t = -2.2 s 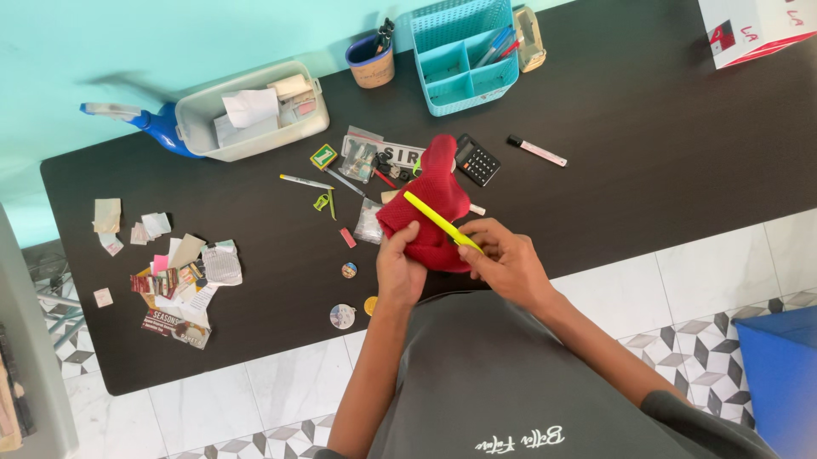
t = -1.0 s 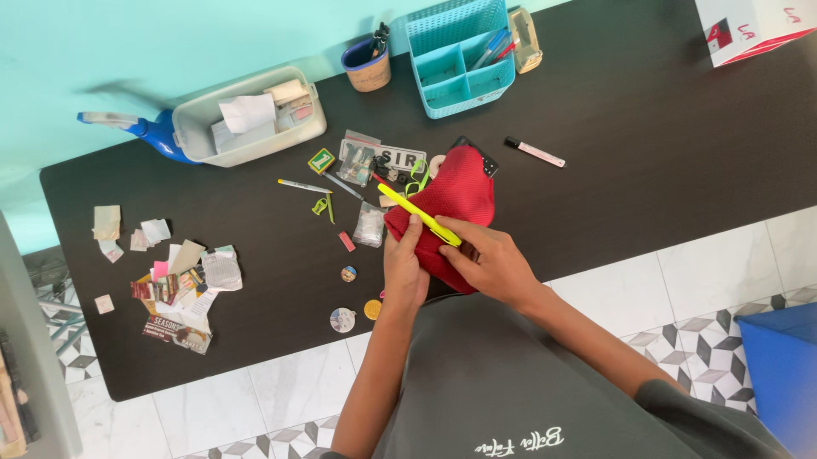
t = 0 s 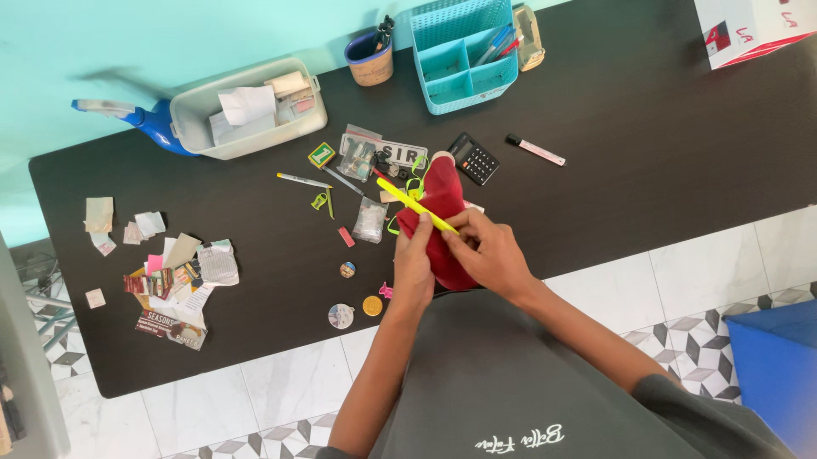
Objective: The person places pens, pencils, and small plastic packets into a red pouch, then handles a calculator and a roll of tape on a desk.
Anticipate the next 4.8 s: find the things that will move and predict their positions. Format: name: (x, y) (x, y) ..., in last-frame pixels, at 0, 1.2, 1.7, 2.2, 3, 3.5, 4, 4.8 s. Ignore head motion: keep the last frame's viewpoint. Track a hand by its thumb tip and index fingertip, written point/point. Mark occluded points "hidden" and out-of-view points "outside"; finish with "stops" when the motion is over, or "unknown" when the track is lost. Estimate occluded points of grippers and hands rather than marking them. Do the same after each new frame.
red cloth: (440, 217) (446, 213) (465, 227) (495, 214) (506, 216) (499, 213) (346, 260) (264, 278)
yellow highlighter pen: (416, 205) (446, 230) (494, 212) (576, 69) (515, 43) (503, 47) stops
left hand: (419, 215)/(428, 204) (426, 215)/(434, 205) (452, 217)/(460, 205) (478, 201)/(484, 193) (490, 208)/(491, 203) (471, 216)/(471, 209) (306, 296)/(306, 272) (230, 311)/(232, 285)
right hand: (446, 237)/(450, 230) (460, 257)/(457, 246) (492, 218)/(491, 214) (588, 62)/(578, 63) (519, 35)/(521, 24) (538, 44)/(535, 38) (490, 179)/(483, 176) (445, 238)/(443, 232)

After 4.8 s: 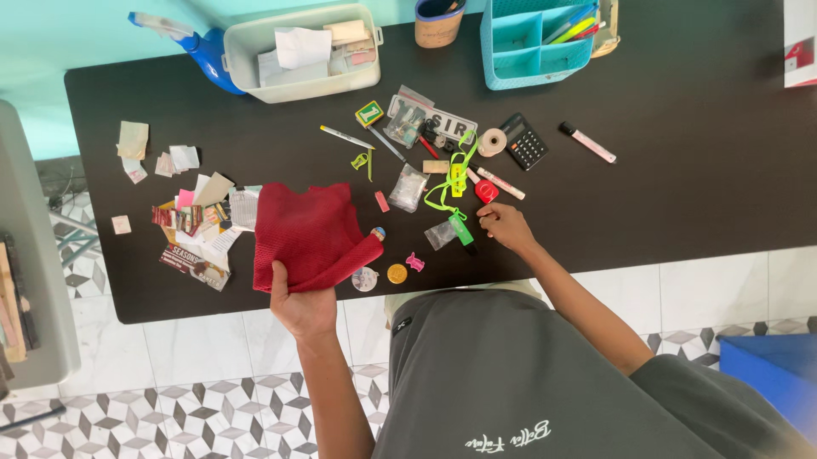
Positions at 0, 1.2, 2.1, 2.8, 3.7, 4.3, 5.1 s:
red cloth: (309, 237) (330, 245) (426, 184) (435, 190) (442, 230) (449, 216) (430, 208)
translucent gray pen: (387, 144) (387, 144) (428, 191) (413, 192) (486, 133) (425, 204) (424, 212)
left hand: (274, 266)/(275, 241) (301, 268)/(305, 249) (389, 192)/(396, 177) (416, 203)/(425, 192) (426, 221)/(437, 208) (429, 217)/(443, 202) (412, 213)/(420, 195)
right hand: (481, 220)/(478, 214) (398, 175)/(408, 170) (465, 235)/(461, 225) (455, 238)/(455, 229) (543, 162)/(540, 157) (460, 238)/(456, 223) (464, 239)/(459, 224)

